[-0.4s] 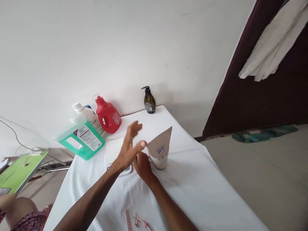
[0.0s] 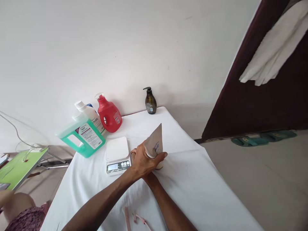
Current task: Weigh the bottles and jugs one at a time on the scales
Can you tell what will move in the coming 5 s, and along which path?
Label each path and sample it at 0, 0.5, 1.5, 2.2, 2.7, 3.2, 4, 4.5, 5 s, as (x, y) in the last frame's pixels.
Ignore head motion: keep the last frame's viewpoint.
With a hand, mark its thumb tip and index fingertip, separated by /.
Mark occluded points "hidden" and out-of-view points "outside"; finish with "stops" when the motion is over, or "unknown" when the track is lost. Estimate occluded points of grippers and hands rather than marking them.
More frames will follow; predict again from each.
beige squeeze tube: (147, 140) (135, 132) (112, 133) stops

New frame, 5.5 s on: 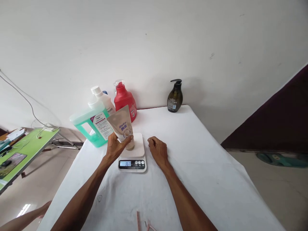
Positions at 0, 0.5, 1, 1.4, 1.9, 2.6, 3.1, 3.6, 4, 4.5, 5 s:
beige squeeze tube: (123, 127) (105, 105) (96, 132) (99, 134) stops
dark pump bottle: (175, 98) (175, 98) (175, 98) (175, 98) (175, 98) (173, 99) (136, 126) (125, 136) stops
left hand: (132, 137)/(129, 135) (121, 114)/(116, 114) (106, 139)/(102, 139) (108, 141)/(103, 141) (156, 115)/(145, 103) (180, 89)/(175, 90) (143, 110)/(138, 115) (129, 124)/(124, 128) (120, 137)/(114, 126) (105, 168)/(105, 151) (111, 146)/(116, 138)

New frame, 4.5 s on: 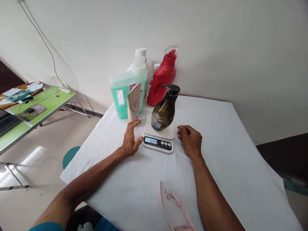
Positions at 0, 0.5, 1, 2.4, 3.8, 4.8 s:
beige squeeze tube: (134, 103) (134, 103) (134, 103) (134, 103) (134, 103) (128, 104)
dark pump bottle: (164, 110) (164, 110) (164, 110) (164, 110) (174, 93) (178, 79)
left hand: (142, 138)/(141, 122) (149, 119)/(151, 113) (137, 122)/(134, 134) (156, 128)/(149, 122) (182, 100)/(167, 92) (141, 115)/(134, 114)

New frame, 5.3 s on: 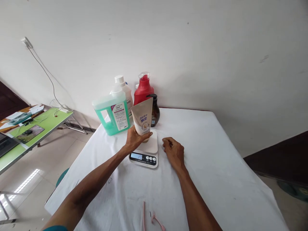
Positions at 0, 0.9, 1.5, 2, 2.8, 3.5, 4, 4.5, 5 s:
beige squeeze tube: (143, 117) (146, 118) (146, 118) (146, 118) (146, 118) (146, 118) (143, 116) (196, 92) (192, 90)
left hand: (152, 133)/(146, 130) (121, 130)/(124, 136) (126, 132)/(127, 137) (127, 133)/(128, 137) (127, 133)/(128, 138) (146, 135)/(138, 119) (155, 131)/(150, 129) (199, 106)/(192, 103) (190, 108)/(184, 103)

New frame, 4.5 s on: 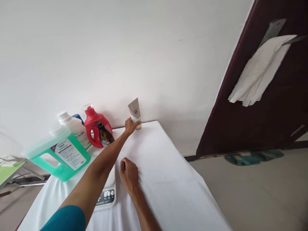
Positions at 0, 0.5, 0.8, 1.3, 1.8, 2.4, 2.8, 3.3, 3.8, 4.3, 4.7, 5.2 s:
clear jug of green liquid: (60, 154) (60, 154) (60, 154) (60, 154) (56, 152) (63, 150) (75, 148) (61, 154) stops
left hand: (141, 122)/(137, 121) (139, 125)/(134, 121) (142, 129)/(134, 124) (56, 162)/(36, 161) (54, 151)/(46, 162) (59, 150)/(50, 164) (76, 148)/(67, 160) (65, 159)/(72, 169) (77, 165)/(77, 178) stops
right hand: (124, 163)/(120, 167) (123, 164)/(120, 168) (124, 163)/(121, 167) (118, 165)/(121, 168) (117, 163)/(119, 167) (119, 161)/(119, 167) (120, 161)/(119, 165) (119, 163)/(118, 166) stops

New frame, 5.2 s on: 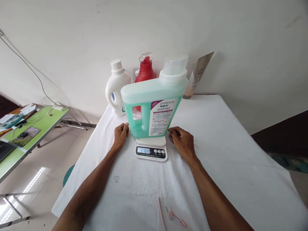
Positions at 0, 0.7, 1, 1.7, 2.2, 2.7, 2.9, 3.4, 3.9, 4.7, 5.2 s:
dark pump bottle: (158, 101) (158, 101) (158, 101) (158, 101) (158, 101) (158, 101) (158, 101) (157, 100) (152, 98) (151, 118) (151, 117)
clear jug of green liquid: (154, 103) (154, 103) (152, 115) (200, 90) (219, 80) (212, 81) stops
left hand: (128, 122)/(127, 133) (120, 113)/(124, 109) (136, 102)/(131, 115) unknown
right hand: (170, 130)/(167, 132) (172, 139)/(171, 140) (178, 158)/(175, 161) (180, 159)/(176, 163) (177, 159)/(172, 162) (182, 158)/(176, 164) (182, 158)/(176, 164) (180, 158)/(176, 164) (179, 158)/(176, 163) (173, 156)/(173, 160) (168, 135)/(167, 137)

